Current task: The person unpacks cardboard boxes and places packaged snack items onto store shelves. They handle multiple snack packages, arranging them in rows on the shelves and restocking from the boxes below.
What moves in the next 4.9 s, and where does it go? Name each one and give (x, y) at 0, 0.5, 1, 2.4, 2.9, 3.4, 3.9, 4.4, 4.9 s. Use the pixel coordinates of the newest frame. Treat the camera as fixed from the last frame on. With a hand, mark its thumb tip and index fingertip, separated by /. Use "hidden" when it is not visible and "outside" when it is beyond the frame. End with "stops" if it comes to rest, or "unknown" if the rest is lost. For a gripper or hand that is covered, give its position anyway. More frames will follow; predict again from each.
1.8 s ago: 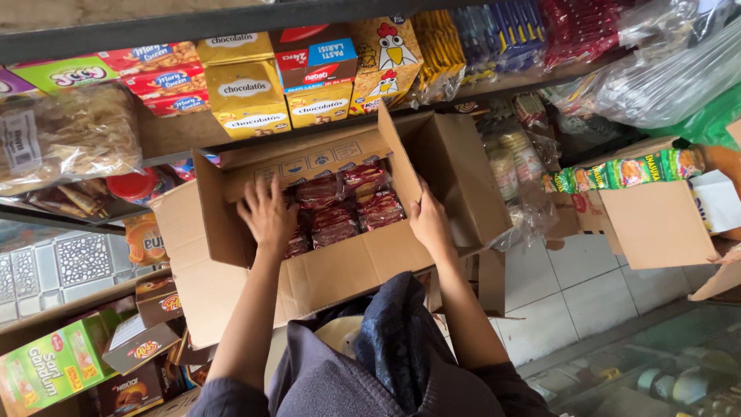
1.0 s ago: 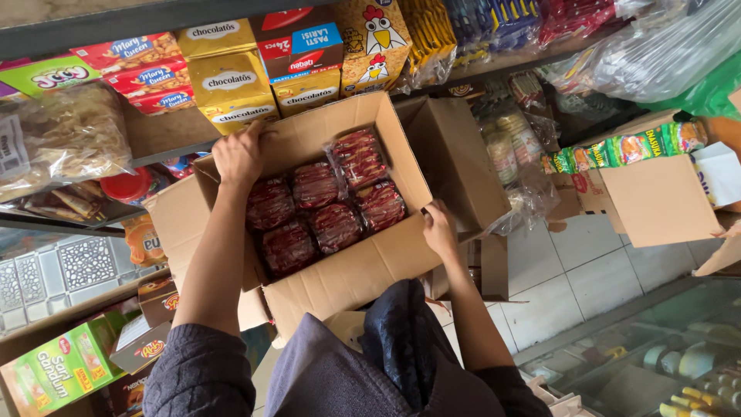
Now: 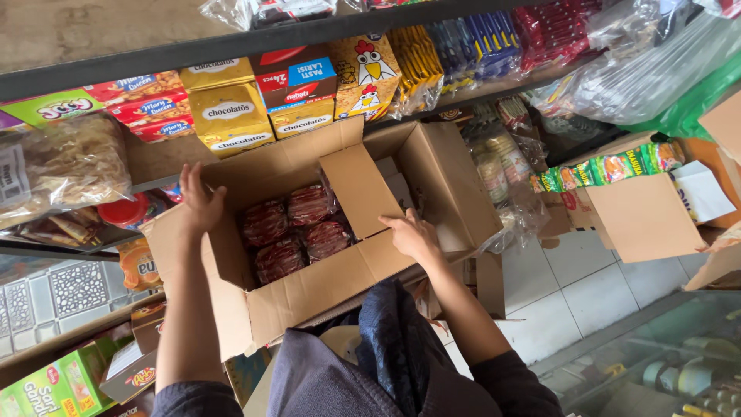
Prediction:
plain brown cardboard box of orange snacks: (480, 287) (480, 287) (480, 287) (480, 287) (480, 287) (480, 287) (480, 287) (519, 288) (502, 292)
left hand: (230, 181)/(201, 148) (298, 193)/(294, 184) (246, 179)/(237, 171) (267, 209)/(250, 203) (440, 277)/(446, 265) (467, 346)/(470, 333) (485, 313)/(485, 304) (464, 308)/(466, 299) (454, 308)/(450, 303)
right hand: (398, 230)/(381, 216) (404, 222)/(394, 202) (396, 193)/(390, 187) (400, 207)/(396, 208) (467, 258)/(471, 252) (508, 322)/(510, 318) (509, 313)/(514, 317) (497, 309)/(512, 329) (491, 318)/(495, 324)

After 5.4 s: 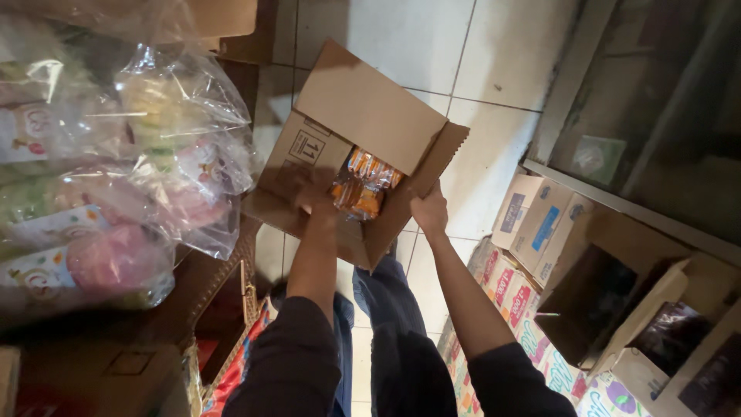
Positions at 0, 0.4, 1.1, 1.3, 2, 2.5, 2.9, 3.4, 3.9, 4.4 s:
plain brown cardboard box of orange snacks: (353, 156) (357, 157) (378, 167) (389, 184) outside hidden hidden hidden hidden hidden
orange snack pack with white and blue stripes: (374, 170) (374, 170) (374, 170) (374, 170) (374, 170) (374, 170) (374, 170) (374, 170) (374, 170) outside
left hand: (338, 191)/(322, 172) (334, 165)/(329, 138) (307, 154)/(300, 150) (327, 178)/(311, 174) outside unknown
right hand: (405, 178)/(424, 161) (406, 180)/(423, 193) (429, 204)/(437, 215) (465, 224)/(475, 234) outside unknown

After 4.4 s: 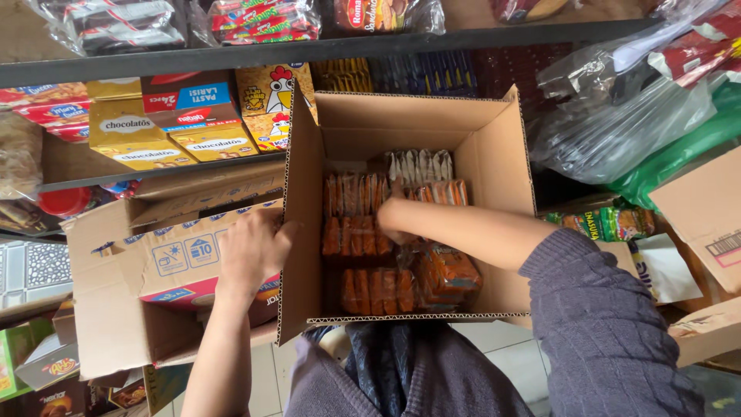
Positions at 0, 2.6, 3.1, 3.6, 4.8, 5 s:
plain brown cardboard box of orange snacks: (405, 214) (387, 192) (389, 196) (395, 197) (406, 214) (409, 214)
left hand: (296, 222)/(287, 218) (307, 223)/(319, 197) (313, 229)/(323, 207) (306, 224)/(320, 197) (336, 254)/(313, 181) (335, 288)/(320, 189)

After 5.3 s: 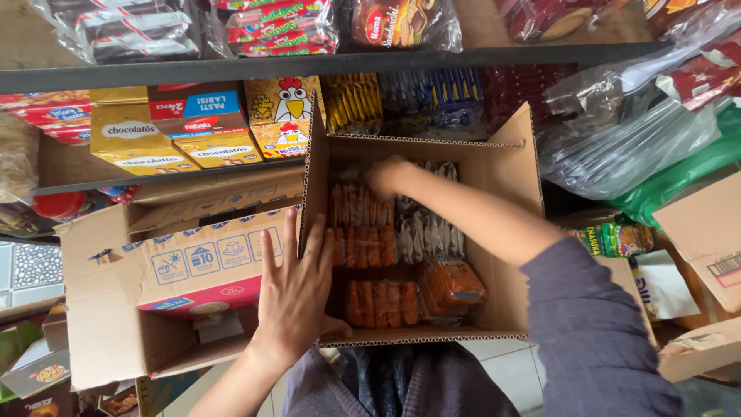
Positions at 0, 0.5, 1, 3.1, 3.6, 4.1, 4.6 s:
orange snack pack with pale edges: (362, 205) (362, 207) (363, 207) outside outside outside hidden
left hand: (344, 339)/(329, 227) (343, 352)/(324, 234) (342, 348)/(321, 232) outside outside outside (438, 130)/(436, 121)
right hand: (387, 196)/(376, 185) (363, 198)/(356, 183) (378, 187)/(371, 187) unknown

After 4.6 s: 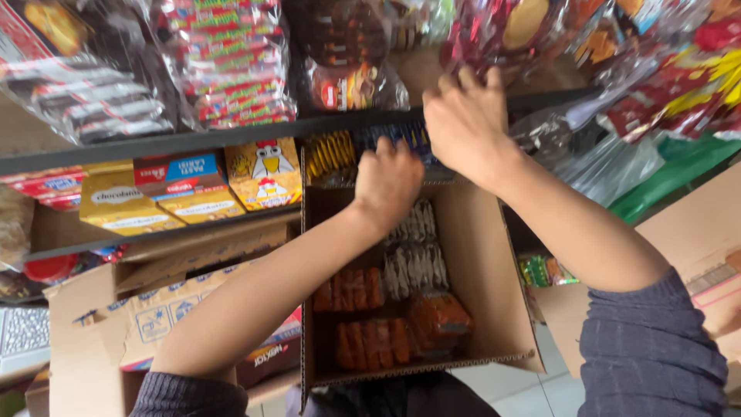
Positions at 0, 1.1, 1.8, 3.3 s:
plain brown cardboard box of orange snacks: (408, 278) (408, 278) (390, 287) (374, 293)
left hand: (402, 179)/(400, 171) (404, 243)/(410, 229) (350, 251)/(353, 245) (343, 234)/(351, 219)
right hand: (435, 128)/(435, 106) (377, 227)/(367, 215) (375, 239)/(383, 202) (364, 225)/(364, 200)

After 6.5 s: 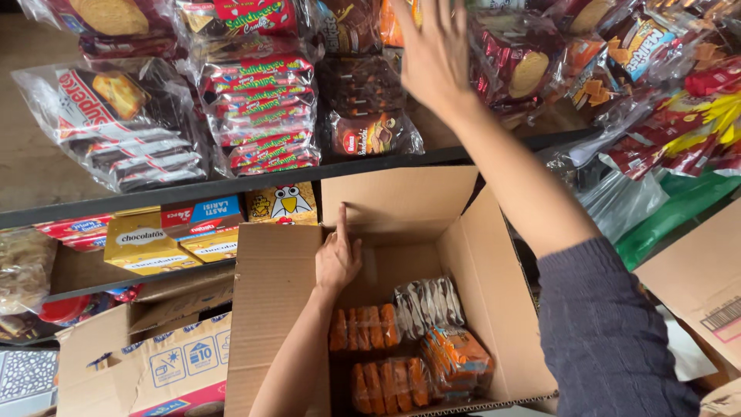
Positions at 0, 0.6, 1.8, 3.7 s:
plain brown cardboard box of orange snacks: (399, 307) (401, 311) (401, 324) (402, 323)
left hand: (357, 241)/(336, 205) (360, 248)/(341, 209) (349, 232)/(356, 225) (340, 228)/(358, 224)
right hand: (413, 44)/outside (397, 231)/(385, 212) (376, 343)/(339, 297) unknown

